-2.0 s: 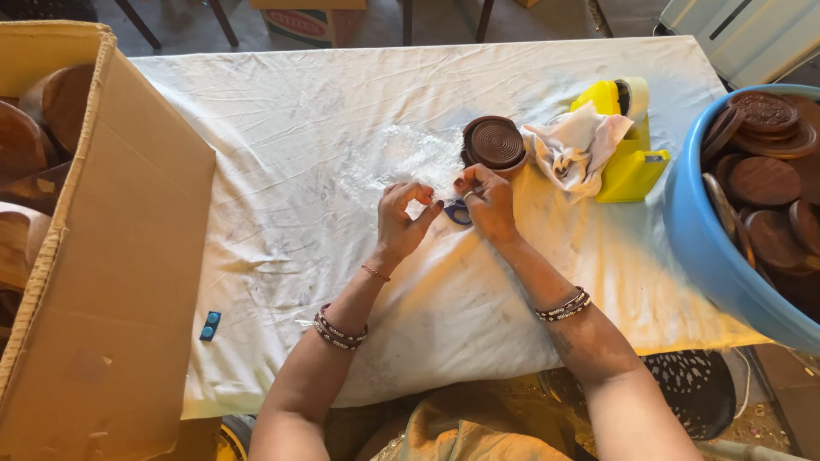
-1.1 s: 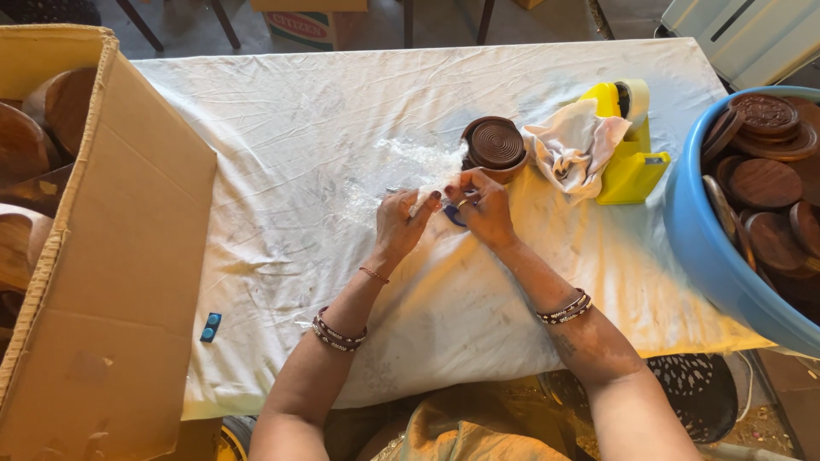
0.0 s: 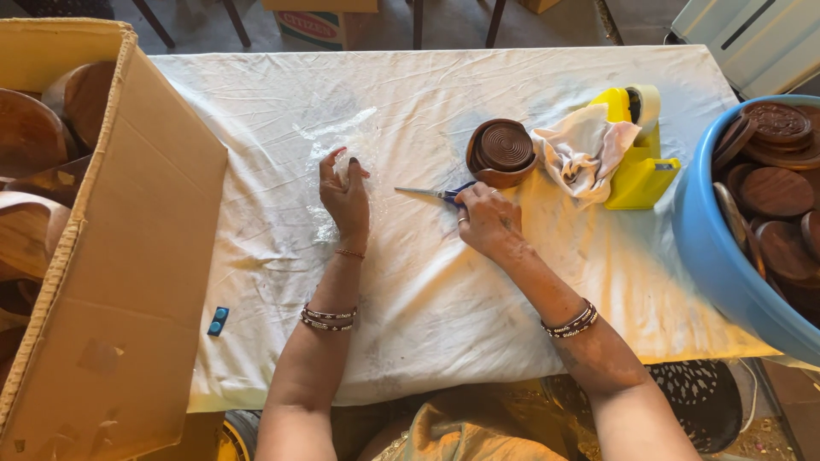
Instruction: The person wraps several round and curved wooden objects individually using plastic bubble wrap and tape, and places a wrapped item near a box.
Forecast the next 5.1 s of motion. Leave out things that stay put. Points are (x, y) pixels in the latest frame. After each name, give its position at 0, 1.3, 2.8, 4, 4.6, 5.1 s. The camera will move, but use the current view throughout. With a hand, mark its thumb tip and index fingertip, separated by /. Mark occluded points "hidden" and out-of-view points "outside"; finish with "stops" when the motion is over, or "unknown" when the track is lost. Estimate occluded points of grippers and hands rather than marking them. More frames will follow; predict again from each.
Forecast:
clear bubble wrap sheet: (333, 166) (402, 178) (396, 182) (397, 190) (339, 165) (341, 163)
left hand: (355, 161)/(347, 149) (430, 185)/(427, 198) (421, 203)/(415, 185) (443, 204)/(437, 194) (367, 162)/(359, 162) (366, 162)/(359, 163)
right hand: (462, 210)/(460, 201) (454, 193)/(452, 181) (450, 199)/(453, 192) (457, 193)/(458, 184) (470, 212)/(464, 191) (450, 217)/(444, 207)

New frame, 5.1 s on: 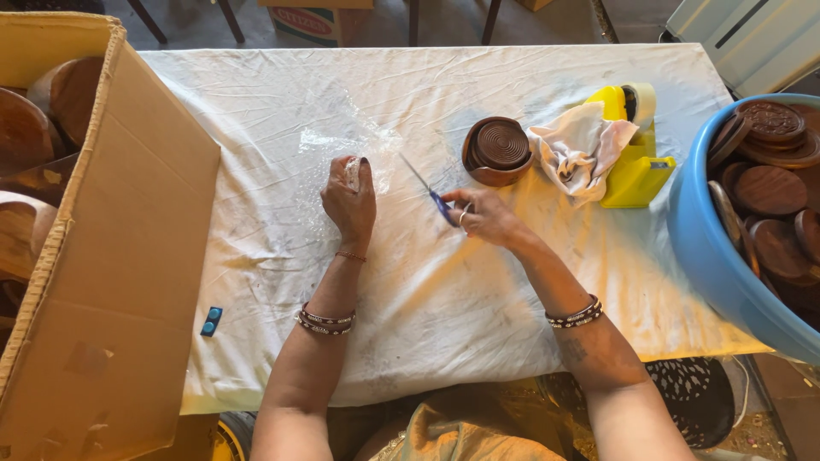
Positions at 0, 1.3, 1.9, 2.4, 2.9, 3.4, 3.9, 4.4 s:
clear bubble wrap sheet: (338, 160) (377, 165) (351, 162) (356, 155) (357, 155) (325, 157) (346, 157) (404, 173)
blue-handled scissors: (433, 196) (420, 187) (427, 188) (422, 201) (423, 196) (516, 129) (550, 167) (556, 174)
left hand: (363, 159)/(356, 160) (411, 174)/(406, 171) (388, 161)/(387, 160) (391, 163)/(389, 159) (394, 164)/(391, 163) (365, 157)/(360, 153) (388, 173)/(387, 158) (423, 206)/(446, 187)
right hand: (448, 214)/(442, 205) (445, 196)/(444, 181) (436, 213)/(434, 189) (441, 224)/(422, 210) (438, 219)/(426, 202) (514, 159)/(533, 136) (556, 176)/(563, 165) (472, 173)/(469, 173)

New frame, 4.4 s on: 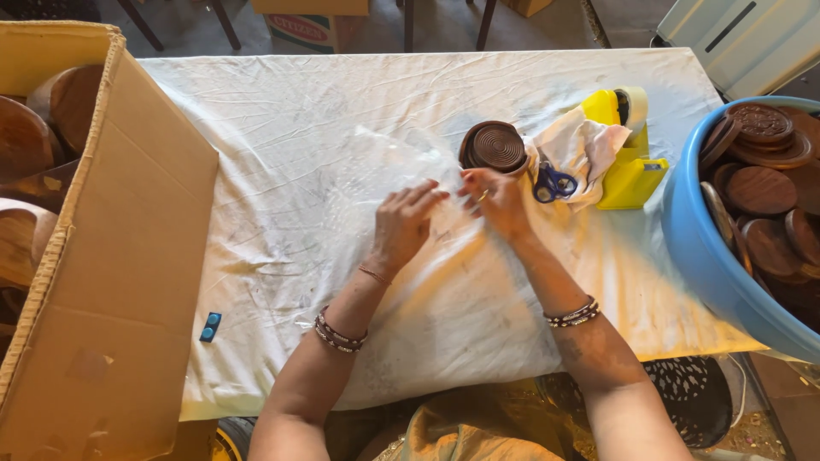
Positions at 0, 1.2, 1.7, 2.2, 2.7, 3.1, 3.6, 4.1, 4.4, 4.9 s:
clear bubble wrap sheet: (400, 177) (468, 205) (435, 210) (430, 174) (413, 194) (417, 184) (420, 199) (408, 187) (397, 172) (388, 162)
left hand: (418, 209)/(441, 190) (446, 204)/(407, 169) (405, 195)/(407, 191) (370, 174)/(346, 155) (441, 216)/(434, 187) (411, 194)/(376, 141) (417, 201)/(420, 188) (385, 171)/(352, 144) (402, 182)/(356, 139) (438, 204)/(431, 174)
right hand: (467, 176)/(464, 176) (537, 151)/(524, 146) (476, 177)/(469, 172) (504, 151)/(494, 163) (434, 214)/(445, 200) (459, 193)/(451, 178) (431, 214)/(445, 190) (464, 185)/(461, 177) (465, 173)/(458, 181) (467, 173)/(460, 185)

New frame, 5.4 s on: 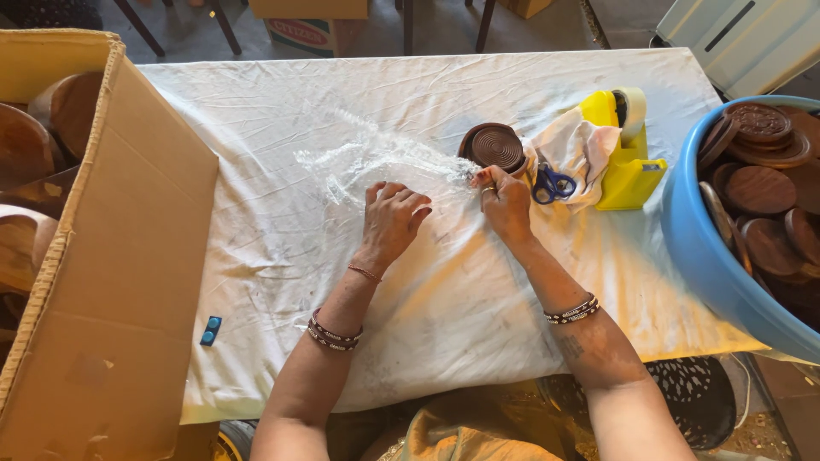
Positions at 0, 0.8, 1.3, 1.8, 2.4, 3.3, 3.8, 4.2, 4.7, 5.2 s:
clear bubble wrap sheet: (387, 169) (376, 188) (373, 180) (382, 176) (393, 159) (400, 160) (399, 161) (407, 160) (413, 173) (418, 179)
left hand: (429, 210)/(427, 204) (450, 227)/(442, 200) (439, 211)/(433, 212) (445, 214)/(439, 212) (432, 213)/(428, 216) (432, 201)/(429, 200) (441, 214)/(436, 205) (432, 210)/(427, 215) (452, 227)/(448, 209) (426, 214)/(412, 190)
right hand: (480, 173)/(473, 183) (472, 191)/(468, 188) (446, 207)/(443, 197) (450, 200)/(454, 200) (450, 202)/(444, 202) (445, 203)/(447, 193) (459, 193)/(459, 197) (458, 187)/(460, 199) (466, 181)/(467, 192) (477, 173)/(475, 193)

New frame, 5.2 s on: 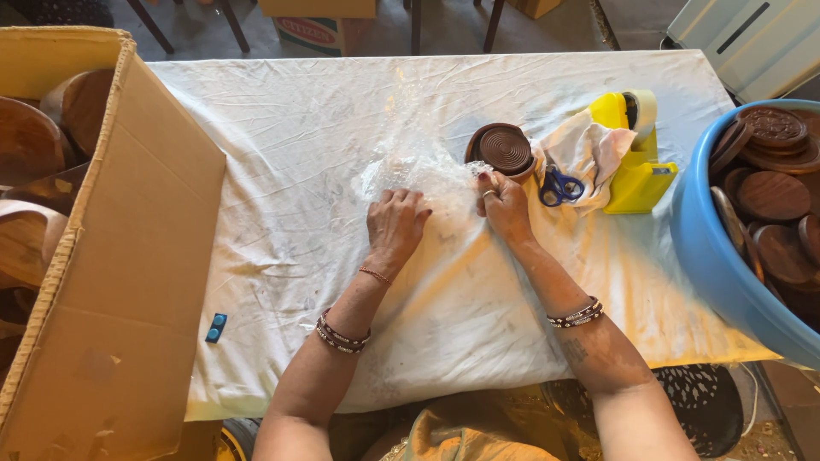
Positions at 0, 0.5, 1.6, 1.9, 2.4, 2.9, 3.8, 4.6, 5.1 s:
clear bubble wrap sheet: (423, 179) (417, 178) (447, 192) (431, 184) (432, 191) (441, 190) (430, 208) (452, 197) (430, 201)
left hand: (430, 214)/(417, 190) (438, 217)/(437, 211) (414, 187)/(401, 167) (420, 192)/(408, 175) (426, 212)/(414, 165) (422, 193)/(412, 185) (423, 198)/(420, 193) (428, 196)/(434, 207) (420, 197)/(408, 176)
right hand: (482, 174)/(479, 193) (446, 207)/(447, 203) (476, 192)/(471, 183) (470, 192)/(472, 184) (458, 210)/(443, 185) (481, 192)/(471, 185) (446, 212)/(445, 173) (445, 203)/(451, 215) (449, 202)/(446, 192)

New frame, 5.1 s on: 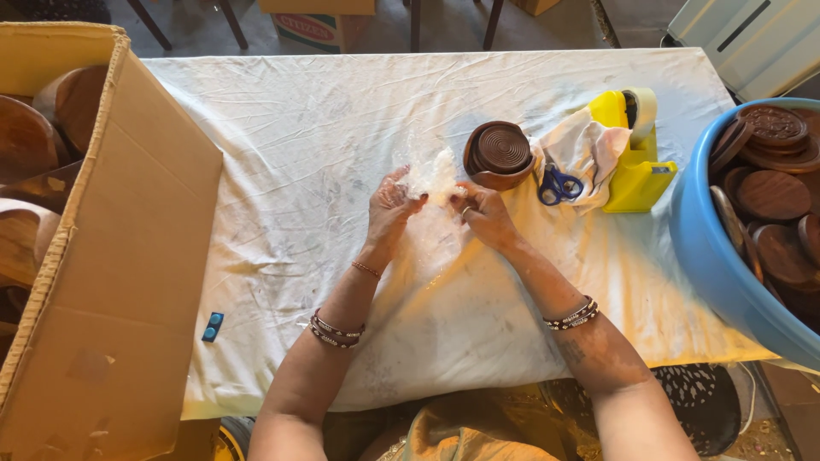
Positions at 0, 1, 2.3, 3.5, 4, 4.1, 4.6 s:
left hand: (423, 195)/(411, 173) (434, 200)/(430, 193) (372, 165)/(375, 171) (425, 191)/(422, 177) (424, 195)/(417, 190) (428, 196)/(421, 190) (375, 168)/(365, 165)
right hand: (453, 200)/(449, 190) (437, 217)/(455, 177) (491, 163)/(503, 157) (466, 192)/(469, 169) (445, 204)/(462, 162) (448, 206)/(461, 160) (521, 163)/(516, 157)

